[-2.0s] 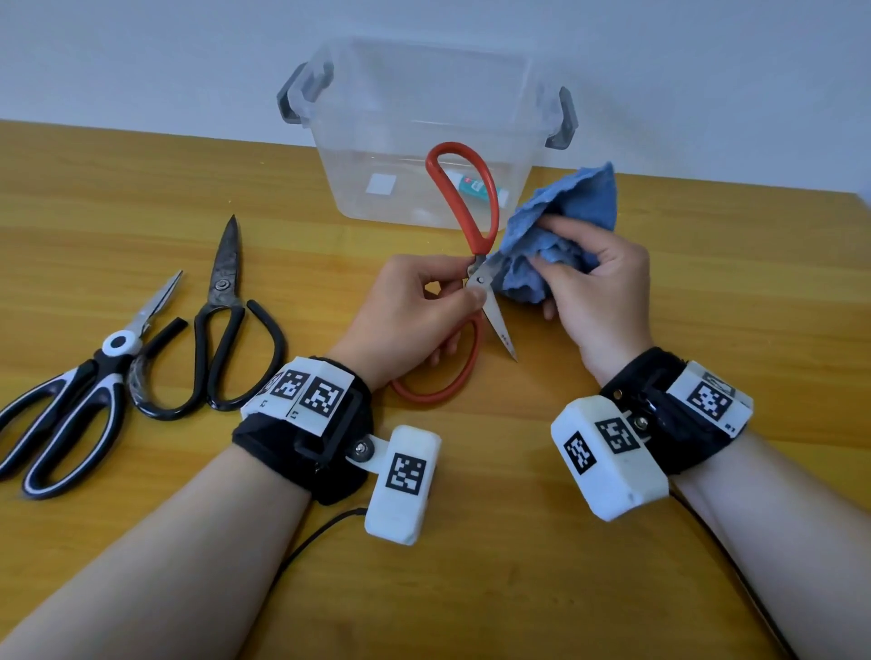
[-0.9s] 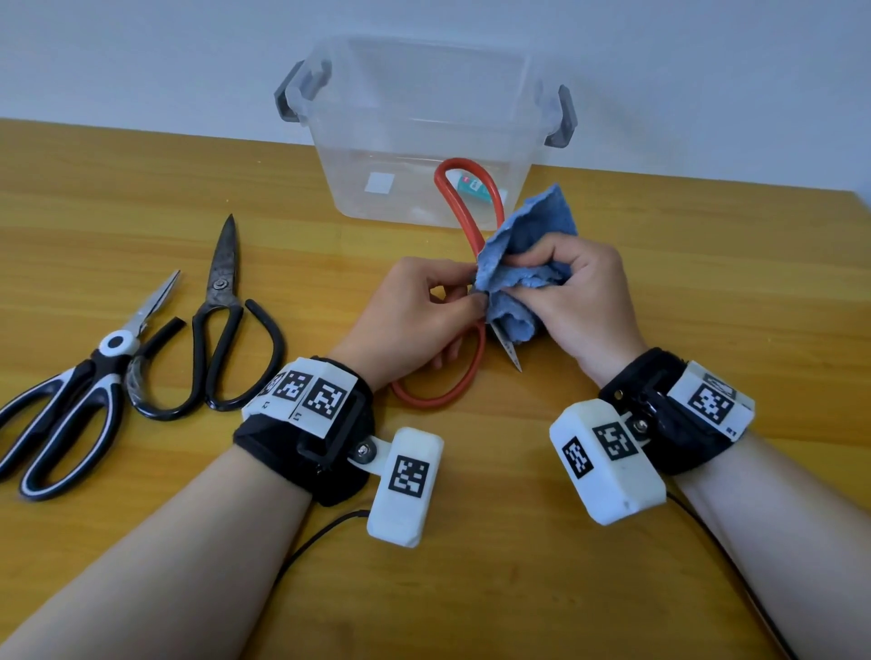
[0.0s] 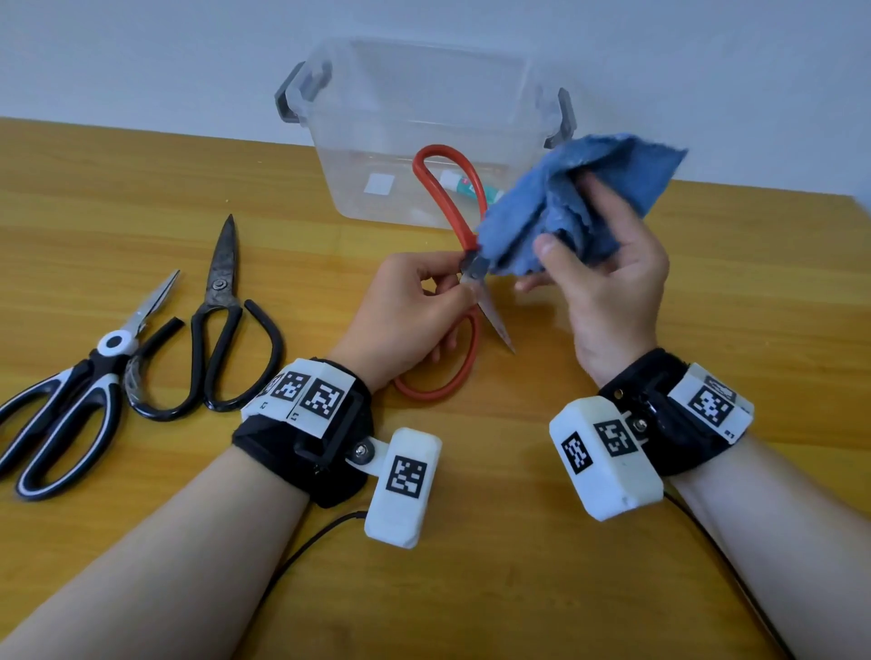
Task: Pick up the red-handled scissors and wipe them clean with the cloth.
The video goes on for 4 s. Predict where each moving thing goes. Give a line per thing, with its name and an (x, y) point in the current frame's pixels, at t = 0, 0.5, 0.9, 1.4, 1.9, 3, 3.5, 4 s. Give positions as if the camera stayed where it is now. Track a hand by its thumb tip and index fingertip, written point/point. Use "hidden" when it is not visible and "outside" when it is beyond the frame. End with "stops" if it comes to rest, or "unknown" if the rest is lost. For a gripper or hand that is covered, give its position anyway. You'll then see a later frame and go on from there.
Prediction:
blue cloth: (572, 201) (537, 238) (538, 239) (508, 270) (553, 238) (567, 235) (514, 267) (557, 234)
left hand: (469, 283)/(469, 306) (478, 293)/(484, 300) (477, 289)/(483, 305) (478, 286)/(482, 295) (478, 291)/(490, 299) (479, 290)/(498, 272) (480, 294)/(477, 301) (471, 284)/(487, 275)
right hand: (535, 241)/(564, 181) (511, 261)/(519, 243) (532, 268)/(520, 237) (512, 299)/(488, 271) (546, 260)/(535, 216) (553, 245)/(552, 205) (523, 293)/(492, 247) (560, 254)/(546, 208)

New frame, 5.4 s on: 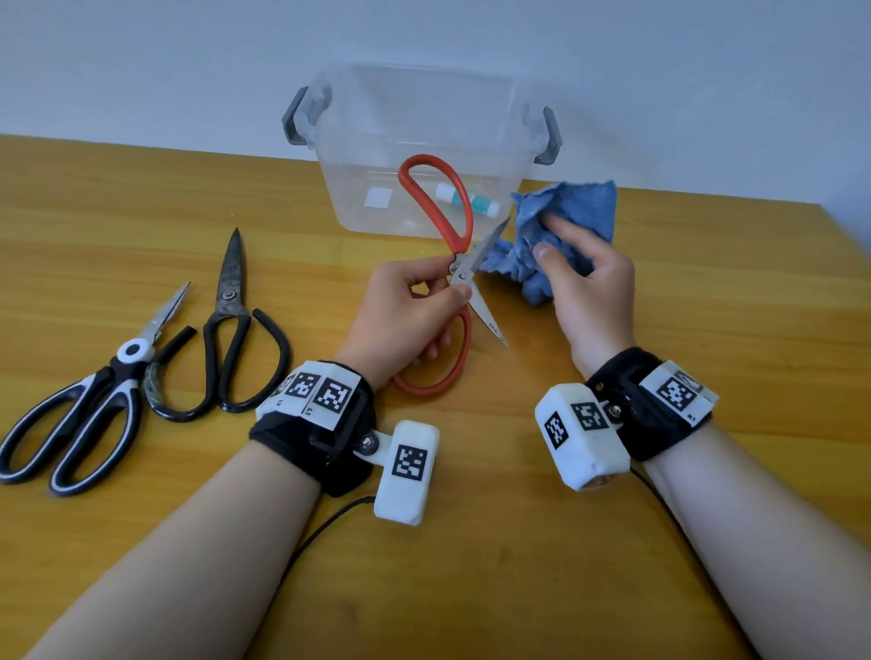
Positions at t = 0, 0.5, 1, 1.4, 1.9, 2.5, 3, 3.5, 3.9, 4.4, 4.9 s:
red-handled scissors: (461, 271) (457, 226) hidden hidden hidden hidden hidden hidden hidden hidden hidden
blue cloth: (551, 234) (521, 213) outside hidden hidden hidden hidden hidden hidden (845, 154) hidden
left hand: (463, 286)/(464, 301) (458, 262)/(490, 261) (488, 109)/(631, 89) unknown
right hand: (542, 244)/(547, 211) (482, 231)/(489, 215) (518, 3)/outside unknown

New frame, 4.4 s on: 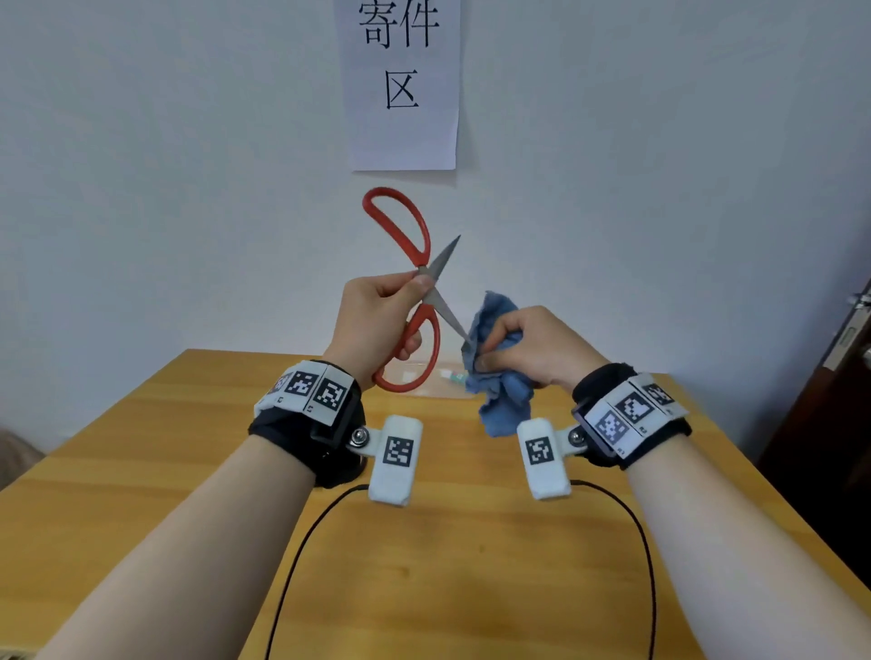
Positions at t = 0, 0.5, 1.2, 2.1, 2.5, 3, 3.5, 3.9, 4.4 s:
red-handled scissors: (427, 282) (432, 289) (446, 316) (422, 294) (401, 288) (440, 305) (432, 316) (438, 320) (450, 330)
blue cloth: (497, 367) (476, 347) (473, 359) (461, 354) (492, 334) (456, 375) (483, 358) (492, 358) (503, 366)
left hand: (423, 279)/(436, 291) (429, 285)/(444, 296) (429, 324)/(437, 305) (419, 287)/(432, 303) (401, 284)/(415, 297) (441, 301)/(453, 318) (431, 309)/(444, 330) (438, 313)/(439, 335) (447, 327)/(448, 345)
right hand: (475, 364)/(484, 358) (460, 339)/(470, 335) (472, 287)/(455, 323) (466, 314)/(458, 335) (515, 333)/(498, 295) (464, 349)/(468, 359) (499, 318)/(499, 319) (471, 321)/(460, 270) (463, 326)/(459, 316)

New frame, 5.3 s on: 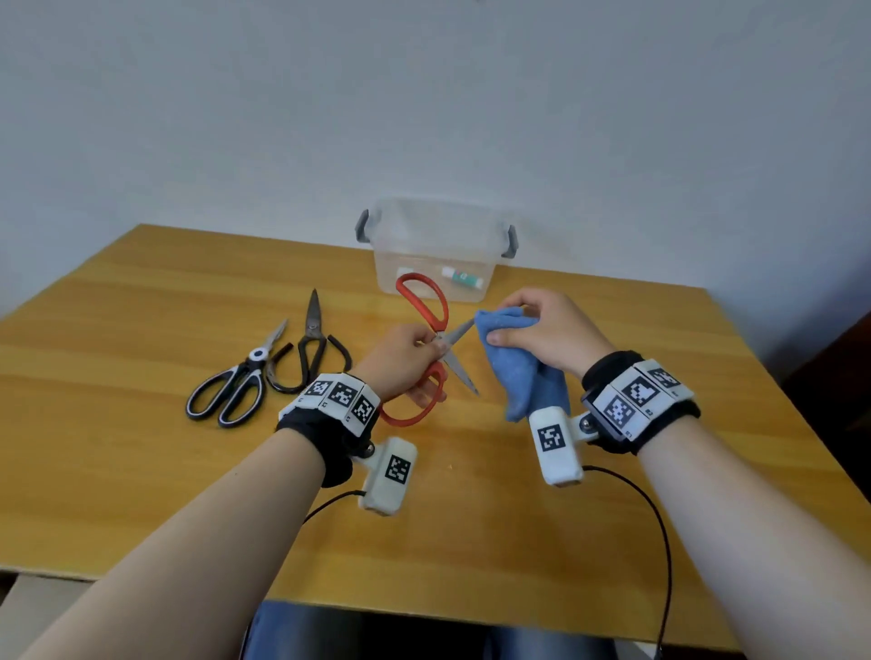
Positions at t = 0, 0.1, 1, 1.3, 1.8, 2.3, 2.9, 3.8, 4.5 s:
red-handled scissors: (444, 343) (444, 351) (443, 359) (438, 362) (440, 361) (440, 360) (431, 356) (453, 350) (450, 346)
blue cloth: (517, 363) (509, 368) (489, 372) (477, 376) (483, 371) (489, 365) (467, 363) (483, 361) (495, 352)
left hand: (446, 341)/(440, 357) (450, 350)/(441, 367) (445, 359)/(436, 379) (437, 367)/(434, 382) (442, 364)/(436, 380) (441, 364)/(435, 380) (433, 362)/(431, 372) (452, 352)/(445, 366) (452, 350)/(443, 365)
right hand: (487, 334)/(496, 318) (475, 343)/(486, 330) (459, 354)/(478, 346) (449, 361)/(459, 356) (457, 357)/(477, 354) (465, 345)/(486, 344) (437, 344)/(456, 341) (456, 340)/(476, 336) (468, 330)/(488, 328)

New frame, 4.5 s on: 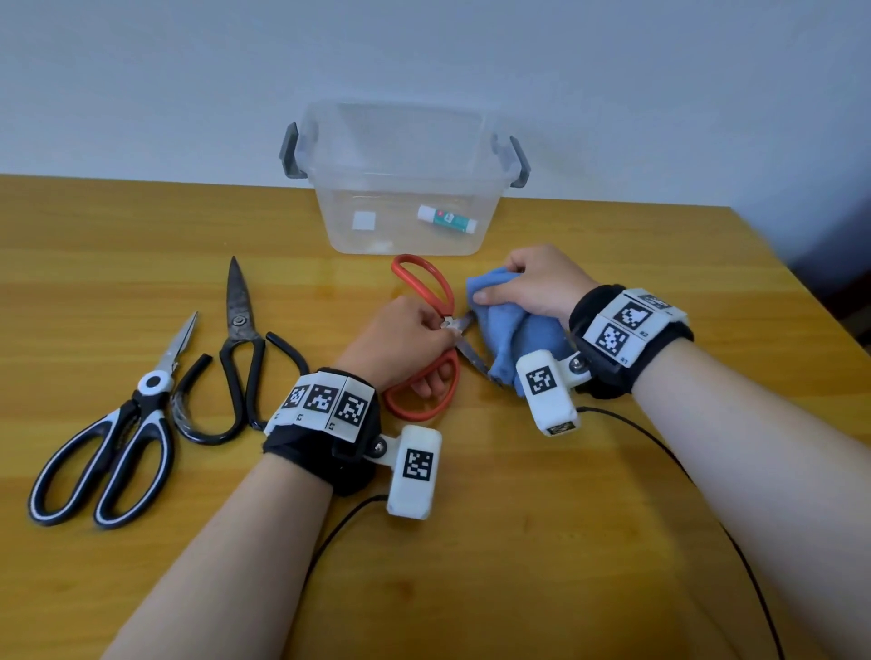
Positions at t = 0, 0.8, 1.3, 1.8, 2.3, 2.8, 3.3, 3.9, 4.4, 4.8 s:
blue cloth: (512, 327) (503, 336) (499, 346) (516, 330) (507, 326) (488, 343) (488, 342) (501, 340) (510, 333) (511, 333)
left hand: (453, 332)/(445, 356) (449, 336)/(445, 361) (451, 334)/(444, 359) (454, 333)/(444, 360) (455, 334)/(443, 361) (452, 339)/(446, 365) (453, 338)/(445, 365) (469, 349)/(448, 365) (469, 348)/(444, 363) (464, 339)/(446, 361)
right hand: (471, 299)/(500, 293) (466, 316)/(490, 303) (460, 325)/(486, 312) (480, 303)/(507, 296) (467, 303)/(493, 292) (446, 322)/(469, 310) (445, 325)/(471, 312) (459, 317)/(487, 302) (468, 309)/(491, 294) (473, 305)/(500, 293)

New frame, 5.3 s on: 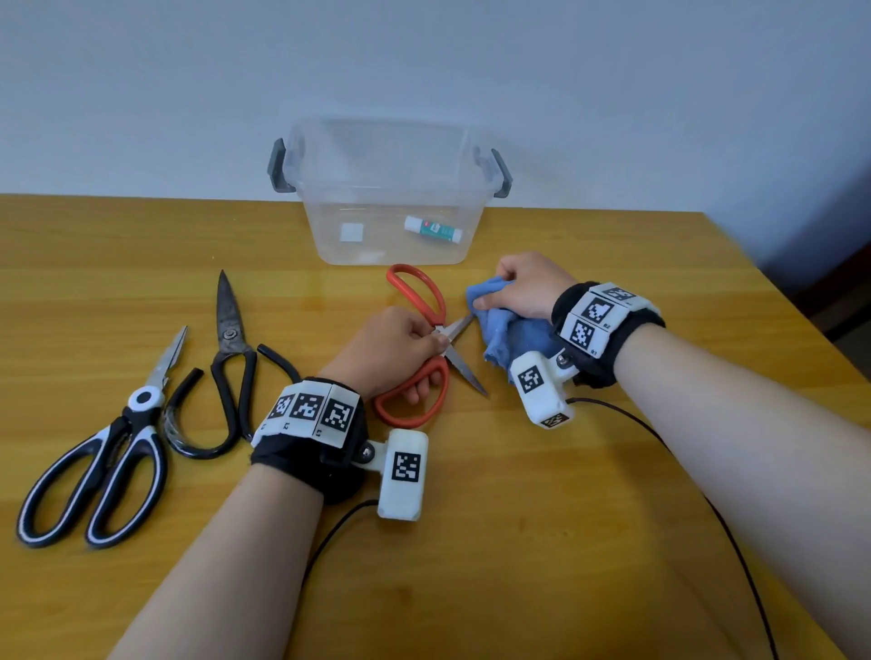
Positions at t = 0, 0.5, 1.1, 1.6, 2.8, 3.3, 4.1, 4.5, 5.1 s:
red-handled scissors: (442, 339) (443, 337) (442, 337) (439, 337) (438, 333) (428, 311) (422, 311) (416, 299) (415, 303)
blue cloth: (508, 324) (507, 326) (509, 325) (495, 350) (500, 325) (493, 330) (463, 318) (468, 306) (459, 314)
left hand: (445, 335)/(436, 364) (446, 334)/(436, 362) (446, 335)/(436, 362) (438, 333)/(431, 371) (439, 327)/(434, 355) (433, 312)/(427, 331) (423, 312)/(423, 327) (417, 300)/(409, 323) (409, 295)/(404, 319)
right hand: (473, 304)/(499, 291) (472, 304)/(499, 291) (477, 303)/(504, 292) (444, 327)/(430, 321) (475, 293)/(487, 286) (466, 298)/(434, 288) (434, 304)/(431, 290) (446, 282)/(448, 270) (431, 297)/(430, 278)

